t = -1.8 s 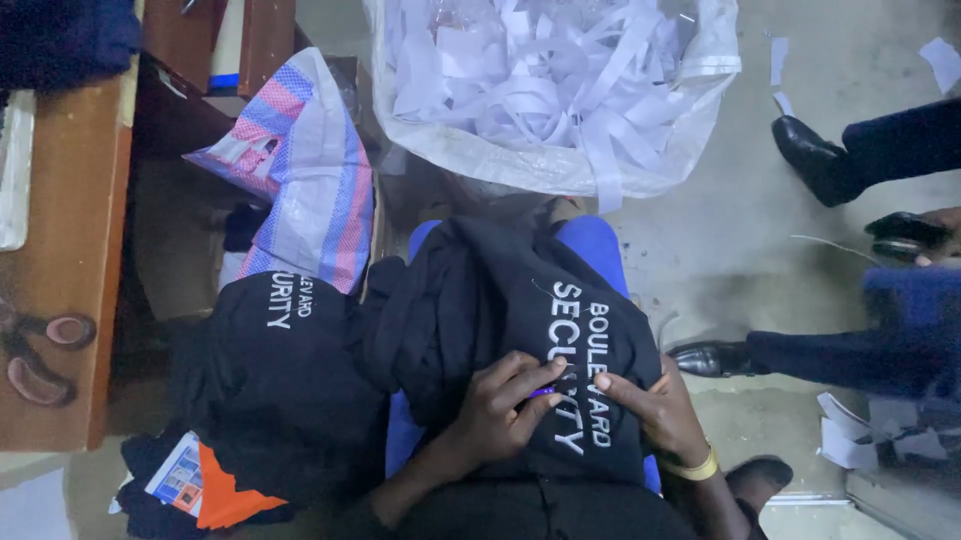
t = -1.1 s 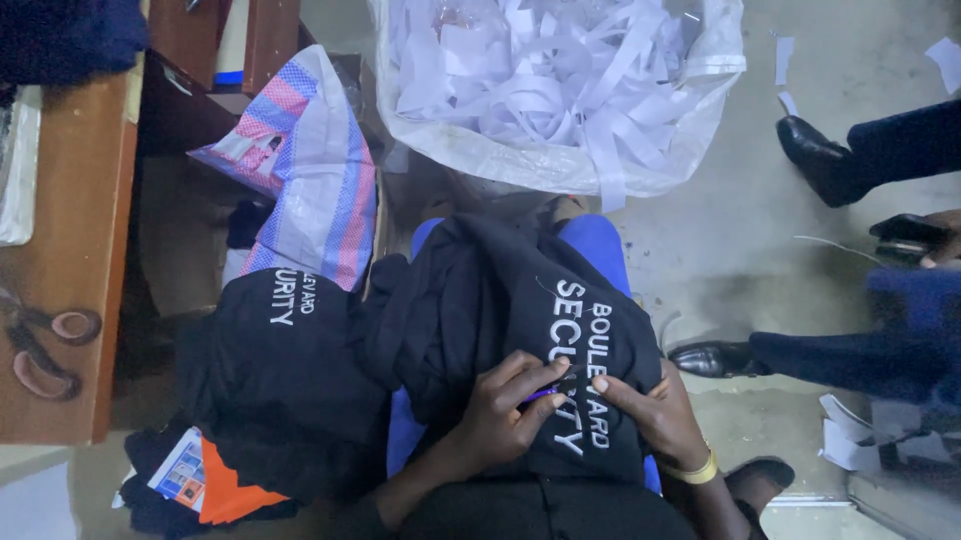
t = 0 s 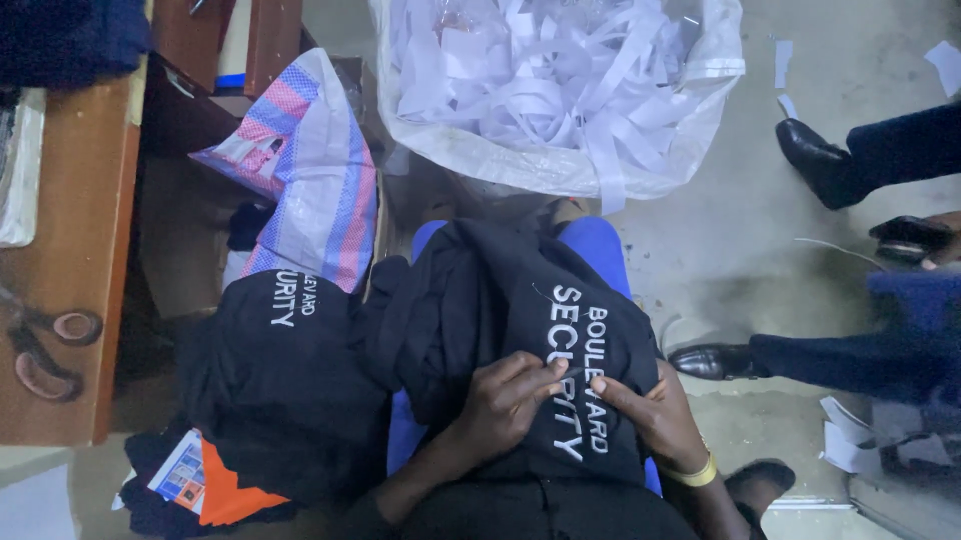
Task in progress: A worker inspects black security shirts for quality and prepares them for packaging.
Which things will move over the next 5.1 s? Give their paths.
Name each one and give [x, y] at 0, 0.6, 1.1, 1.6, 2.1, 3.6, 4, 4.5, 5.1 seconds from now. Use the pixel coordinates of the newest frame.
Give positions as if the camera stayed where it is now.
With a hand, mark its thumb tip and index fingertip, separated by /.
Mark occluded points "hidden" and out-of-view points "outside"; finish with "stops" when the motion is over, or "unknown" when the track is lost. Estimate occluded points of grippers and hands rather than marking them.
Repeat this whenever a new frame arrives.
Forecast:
purple thread snips: [550, 381] [530, 384] [532, 386] [533, 383] [530, 384] [534, 392] [536, 394] [532, 391] [538, 386]
left hand: [552, 382]/[564, 361] [539, 385]/[544, 354] [539, 386]/[545, 357] [541, 383]/[546, 353] [538, 384]/[545, 353] [542, 395]/[547, 363] [539, 396]/[544, 366] [537, 394]/[543, 364] [539, 388]/[543, 363]
right hand: [591, 379]/[586, 356] [618, 390]/[606, 332] [618, 390]/[613, 328] [614, 397]/[609, 329] [617, 391]/[610, 329] [628, 386]/[618, 378] [632, 383]/[620, 374] [628, 384]/[619, 373] [632, 389]/[617, 381]

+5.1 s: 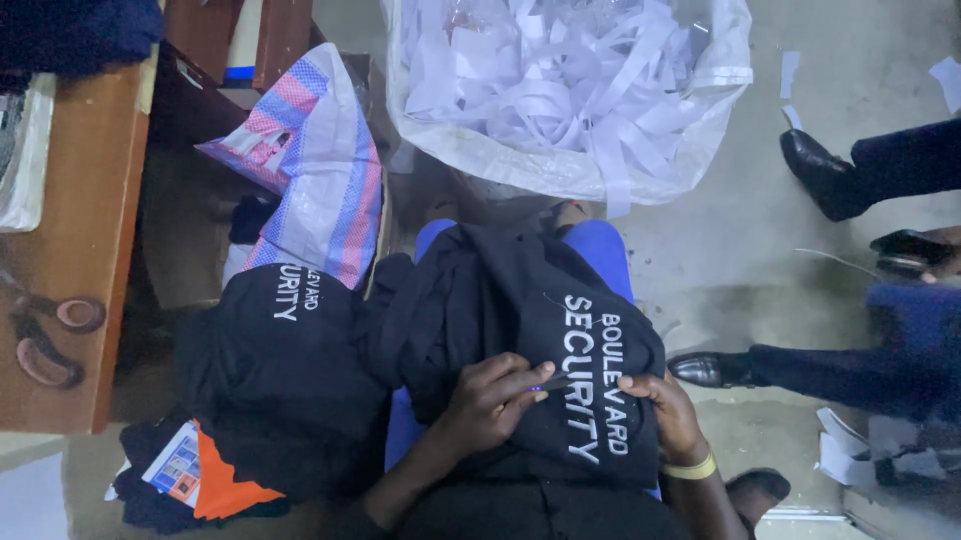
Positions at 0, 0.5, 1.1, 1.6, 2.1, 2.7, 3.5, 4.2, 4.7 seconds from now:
purple thread snips: [544, 387] [561, 398] [552, 370] [554, 390] [553, 390] stops
left hand: [544, 389]/[550, 365] [570, 406]/[580, 371] [557, 375]/[566, 347] [554, 393]/[562, 362] [552, 393]/[564, 363] [550, 388]/[560, 361] [562, 392]/[561, 356] [561, 387]/[555, 360] [557, 386]/[551, 355]
right hand: [635, 392]/[620, 383] [609, 372]/[596, 341] [612, 340]/[605, 320] [645, 386]/[628, 366] [631, 392]/[624, 366] [623, 395]/[615, 375] [624, 392]/[624, 370] [617, 394]/[616, 376] [609, 403]/[615, 380]

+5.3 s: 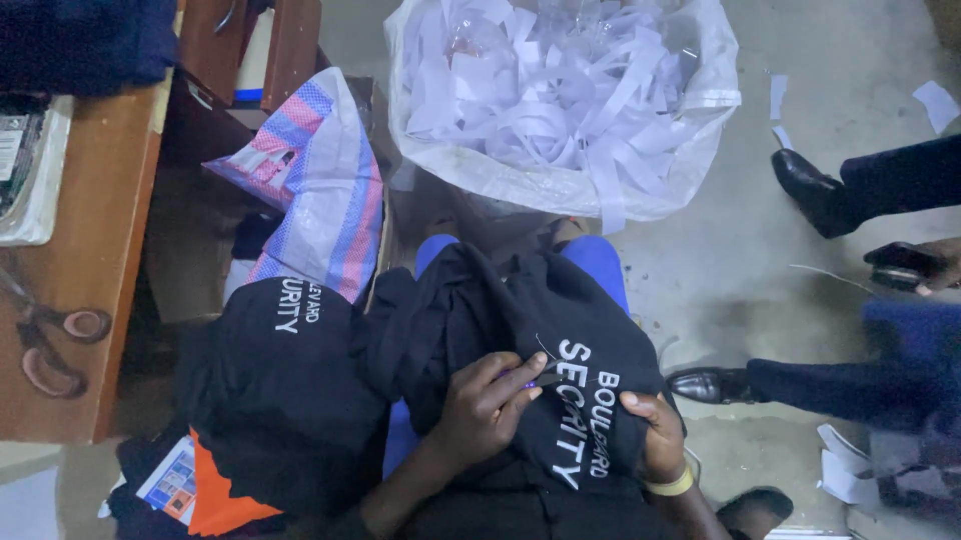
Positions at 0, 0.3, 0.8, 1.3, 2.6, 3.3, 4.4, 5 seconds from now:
black Boulevard Security shirt: [520, 345] [521, 344] [520, 351] [516, 345] [522, 347] [522, 347] [521, 346] [524, 325]
purple thread snips: [536, 384] [532, 382] [538, 390] [527, 361] [530, 385] [529, 383] [531, 378] [539, 370]
right hand: [624, 406]/[619, 400] [629, 412]/[625, 400] [618, 412]/[621, 396] [616, 415]/[615, 401] [628, 412]/[620, 401] [631, 389]/[615, 371] [635, 402]/[626, 390] [591, 387]/[576, 357]

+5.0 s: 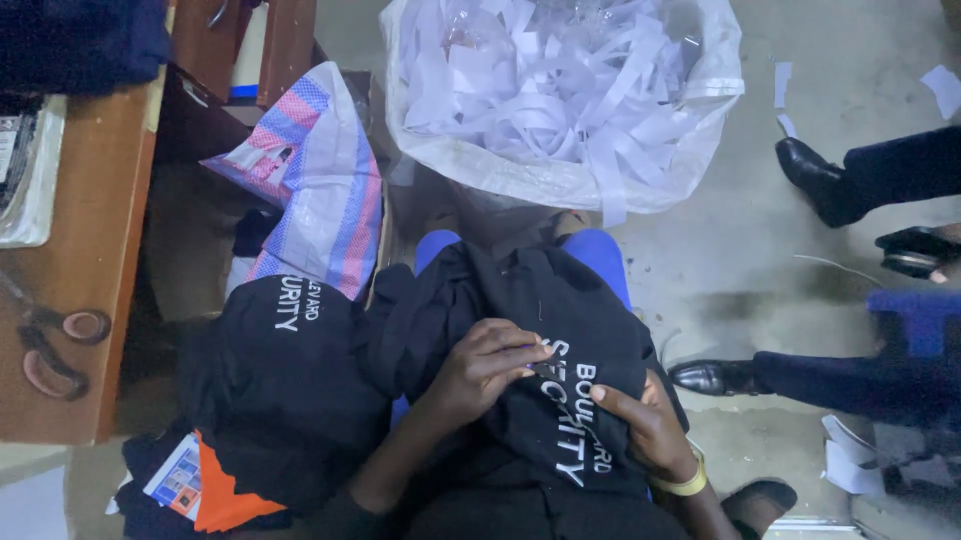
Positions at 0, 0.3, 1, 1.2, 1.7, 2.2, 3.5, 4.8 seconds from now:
left hand: [533, 368]/[546, 350] [541, 375]/[558, 357] [531, 372]/[547, 354] [540, 374]/[551, 364] [537, 364]/[547, 348] [542, 362]/[548, 353] [543, 383]/[562, 350] [547, 383]/[562, 354]
right hand: [590, 384]/[576, 354] [588, 385]/[574, 353] [586, 378]/[578, 350] [578, 382]/[565, 370] [574, 382]/[566, 371] [589, 378]/[582, 360] [601, 365]/[612, 327] [601, 364]/[610, 324]

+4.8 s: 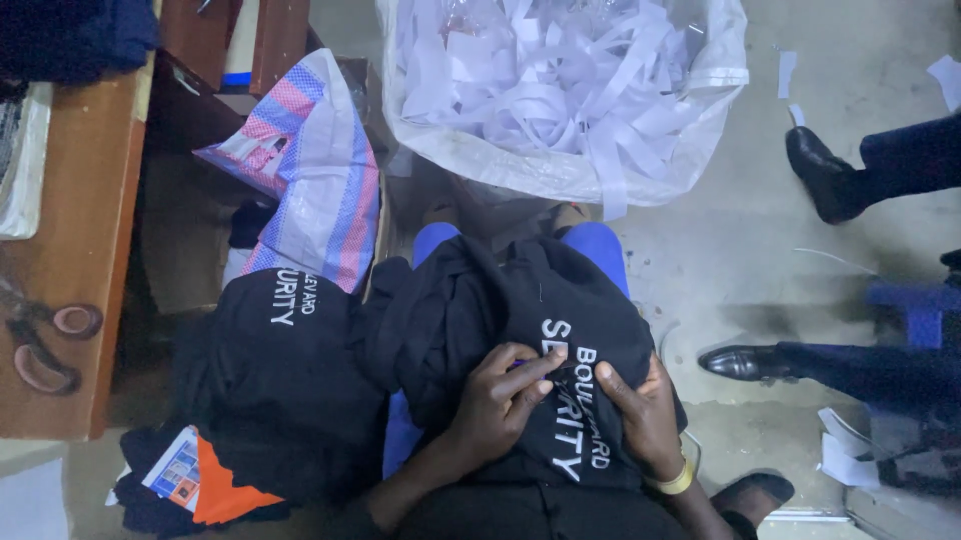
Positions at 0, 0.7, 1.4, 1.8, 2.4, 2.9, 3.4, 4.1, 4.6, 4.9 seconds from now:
purple thread snips: [533, 366] [530, 367] [542, 368] [545, 368] [553, 370] [548, 371] stops
left hand: [546, 381]/[561, 351] [545, 374]/[554, 349] [547, 371]/[551, 341] [561, 376]/[567, 344] [564, 375]/[568, 342] [563, 374]/[562, 345] [558, 368]/[557, 347] [563, 387]/[566, 355] [564, 388]/[568, 353] [562, 379]/[564, 355]
right hand: [600, 361]/[610, 320] [596, 362]/[606, 324] [600, 380]/[618, 319] [607, 360]/[612, 320] [608, 360]/[614, 320] [598, 361]/[608, 321] [594, 367]/[605, 324] [613, 355]/[619, 320] [610, 356]/[615, 322] [604, 356]/[614, 318]

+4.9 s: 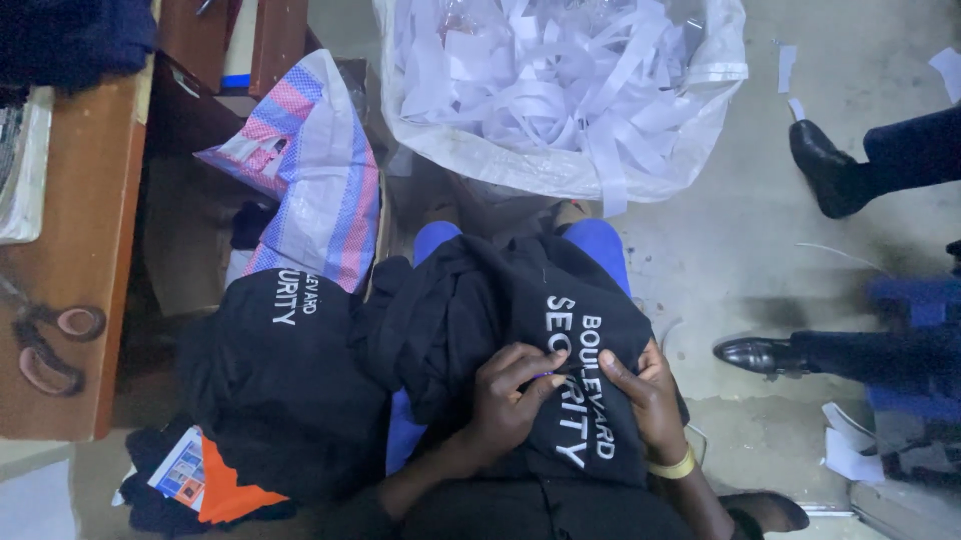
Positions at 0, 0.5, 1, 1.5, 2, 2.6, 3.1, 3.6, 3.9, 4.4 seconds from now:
purple thread snips: [547, 374] [547, 370] [552, 370] [573, 394] [571, 392] [569, 391] [565, 390] [565, 391] [565, 387] [562, 383]
left hand: [562, 375]/[563, 352] [560, 372]/[560, 348] [560, 370]/[564, 349] [581, 399]/[588, 368] [580, 396]/[589, 364] [583, 398]/[587, 366] [576, 394]/[582, 365] [576, 394]/[581, 364] [580, 390]/[582, 364] [575, 383]/[578, 362]

